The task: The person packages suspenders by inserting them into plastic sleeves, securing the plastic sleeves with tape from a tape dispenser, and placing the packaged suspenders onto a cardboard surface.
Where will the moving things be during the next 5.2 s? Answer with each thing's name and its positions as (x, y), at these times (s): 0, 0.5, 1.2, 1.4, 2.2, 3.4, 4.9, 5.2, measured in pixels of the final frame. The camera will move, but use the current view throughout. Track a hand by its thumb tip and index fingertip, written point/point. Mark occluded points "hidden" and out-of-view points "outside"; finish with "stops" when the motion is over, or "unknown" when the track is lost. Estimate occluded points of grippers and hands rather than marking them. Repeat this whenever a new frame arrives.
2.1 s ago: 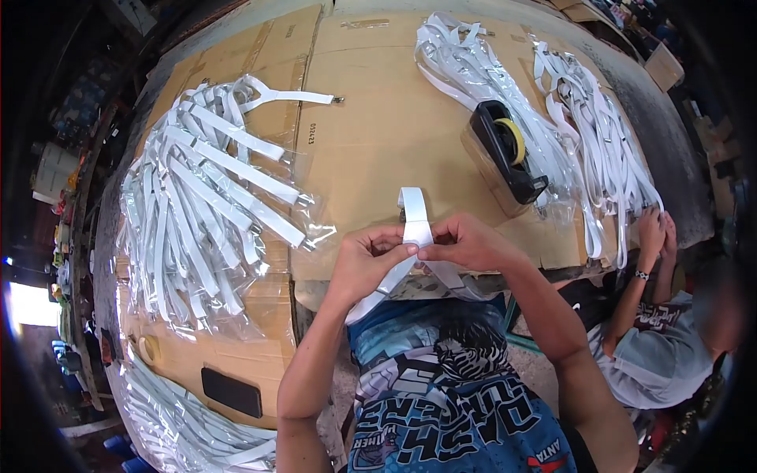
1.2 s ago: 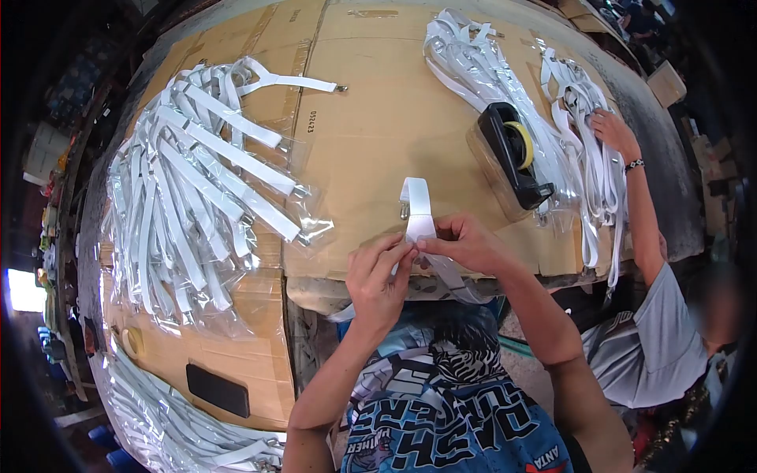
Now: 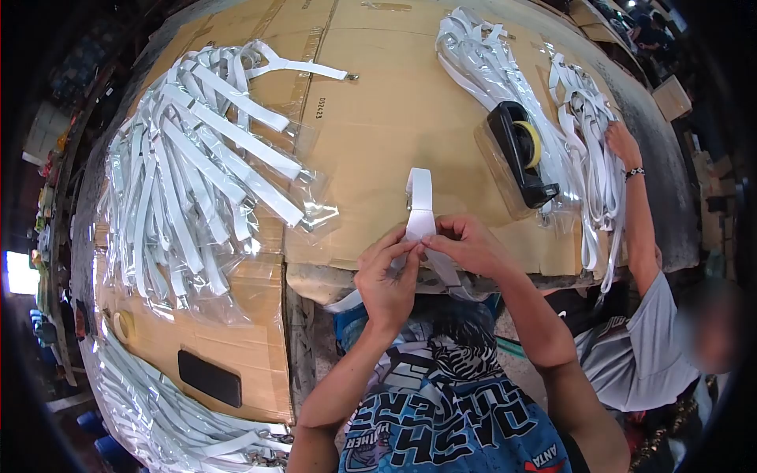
left hand: (419, 250)/(411, 242) (416, 256)/(412, 246) (425, 267)/(419, 246) (421, 265)/(416, 248) (428, 244)/(426, 240) (429, 251)/(430, 241) (428, 241)/(425, 238) (433, 242)/(429, 235)
right hand: (424, 239)/(420, 242) (419, 241)/(412, 240) (422, 232)/(418, 234) (426, 233)/(419, 236) (432, 239)/(430, 240) (553, 176)/(554, 183) (558, 201)/(555, 208) (549, 208)/(549, 213)

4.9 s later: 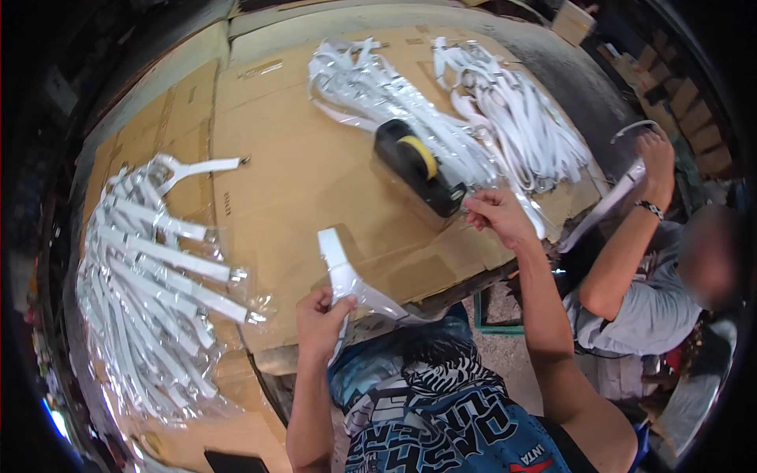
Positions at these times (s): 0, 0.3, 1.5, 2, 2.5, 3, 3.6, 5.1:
white Y-shaped suspenders in clear plastic sleeve: (345, 280) (345, 280) (346, 297) (338, 300) (342, 292) (340, 286) (337, 276) (317, 321)
left hand: (350, 297)/(348, 295) (352, 299)/(348, 292) (358, 314)/(345, 304) (349, 317)/(343, 308) (343, 307)/(344, 309) (337, 302)/(341, 299) (330, 291)/(329, 284) (318, 340)/(294, 295)
right hand: (467, 200)/(469, 207) (466, 207)/(469, 212) (355, 311)/(355, 294) (347, 318)/(348, 295) (352, 303)/(356, 298) (352, 295)/(347, 289) (350, 281)/(344, 276) (252, 293)/(243, 264)

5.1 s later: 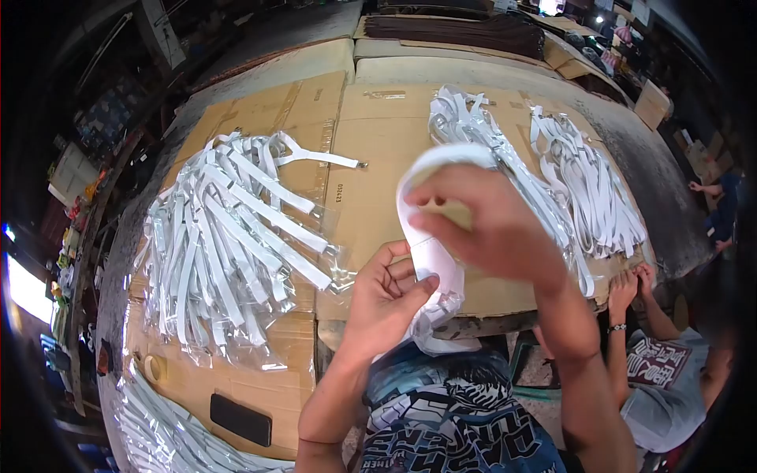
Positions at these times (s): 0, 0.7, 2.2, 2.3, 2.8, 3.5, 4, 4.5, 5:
white Y-shaped suspenders in clear plastic sleeve: (435, 267) (429, 273) (437, 298) (439, 300) (440, 299) (440, 295) (442, 289) (431, 292) (434, 297)
left hand: (432, 281)/(423, 245) (382, 351)/(392, 148) (429, 304)/(429, 291) (429, 301)/(429, 292) (432, 298)/(430, 287) (432, 304)/(431, 299) (439, 306)/(433, 294) (431, 306)/(424, 300) (428, 309)/(424, 307)
right hand: (426, 212)/(421, 197) (531, 411)/(514, 364) (450, 303)/(450, 299) (452, 302)/(452, 299) (447, 305)/(445, 304) (444, 303)/(447, 301) (447, 295)/(450, 293) (437, 294)/(437, 291) (438, 303)/(436, 296)

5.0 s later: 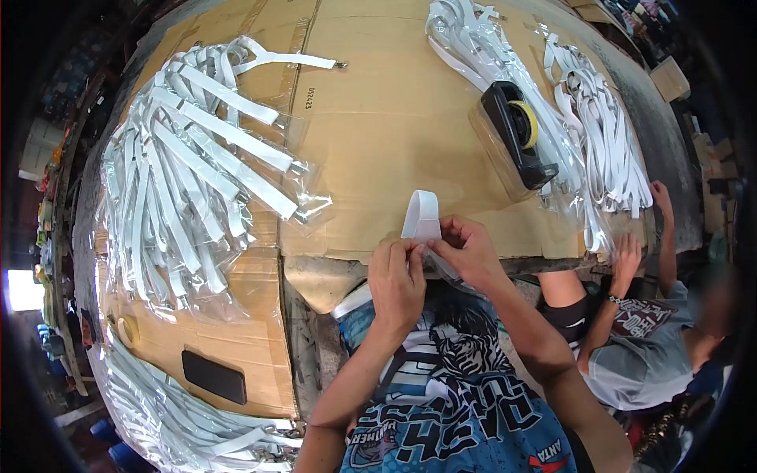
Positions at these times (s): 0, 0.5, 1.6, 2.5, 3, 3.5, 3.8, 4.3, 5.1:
white Y-shaped suspenders in clear plastic sleeve: (426, 234) (428, 235) (423, 186) (423, 179) (417, 176) (422, 184) (423, 185) (427, 185) (437, 191)
left hand: (418, 249)/(413, 247) (416, 244)/(409, 232) (424, 214)/(417, 202) (419, 218)/(413, 203) (420, 205)/(408, 196) (419, 209)/(413, 204) (420, 207)/(416, 205) (416, 198)/(392, 185) (434, 209)/(410, 181)
right hand: (430, 242)/(427, 233) (431, 242)/(428, 232) (427, 194)/(428, 185) (435, 182)/(428, 166) (428, 184)/(426, 171) (425, 202)/(421, 186) (428, 197)/(424, 183) (431, 195)/(428, 181) (434, 202)/(426, 182)

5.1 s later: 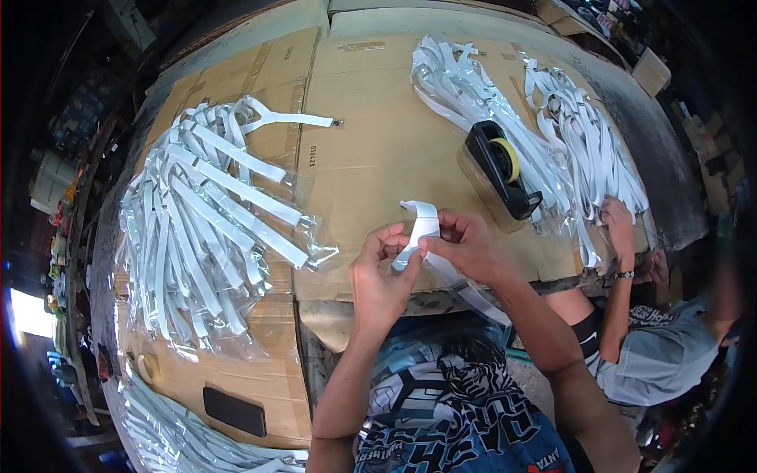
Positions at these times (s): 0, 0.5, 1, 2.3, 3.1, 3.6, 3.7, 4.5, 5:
white Y-shaped suspenders in clear plastic sleeve: (425, 234) (425, 207) (423, 196) (421, 201) (424, 214) (428, 212) (429, 212) (429, 215) (447, 222)
left hand: (423, 250)/(401, 228) (419, 272)/(407, 258) (424, 221)/(416, 209) (414, 221)/(412, 221) (420, 231)/(418, 231) (424, 231)/(423, 231) (423, 232)/(423, 232) (423, 230)/(420, 232) (439, 242)/(434, 242)
right hand: (422, 244)/(416, 227) (427, 211)/(419, 186) (424, 198)/(420, 171) (504, 176)/(501, 171) (537, 191)/(540, 200) (542, 210)/(543, 219) (540, 208)/(542, 219) (541, 223)/(547, 230) (463, 265)/(463, 237)

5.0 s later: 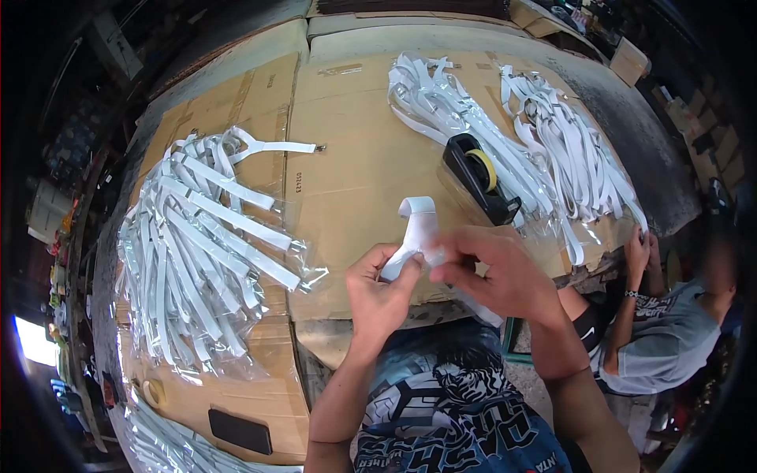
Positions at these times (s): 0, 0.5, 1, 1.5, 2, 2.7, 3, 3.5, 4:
white Y-shaped suspenders in clear plastic sleeve: (420, 236) (419, 238) (420, 239) (424, 238) (420, 238) (416, 239) (414, 243) (400, 231) (413, 236)
left hand: (416, 255)/(412, 256) (418, 253)/(412, 256) (420, 255)/(414, 256) (422, 256)/(410, 248) (414, 256)/(409, 250) (411, 260)/(410, 256) (409, 268)/(408, 260) (395, 255)/(394, 252) (403, 249)/(392, 234)
right hand: (436, 275)/(433, 250) (424, 256)/(430, 224) (422, 251)/(433, 221) (411, 248)/(441, 210) (440, 251)/(455, 214) (442, 243)/(454, 217) (433, 258)/(431, 248) (435, 247)/(441, 233) (422, 245)/(425, 241)

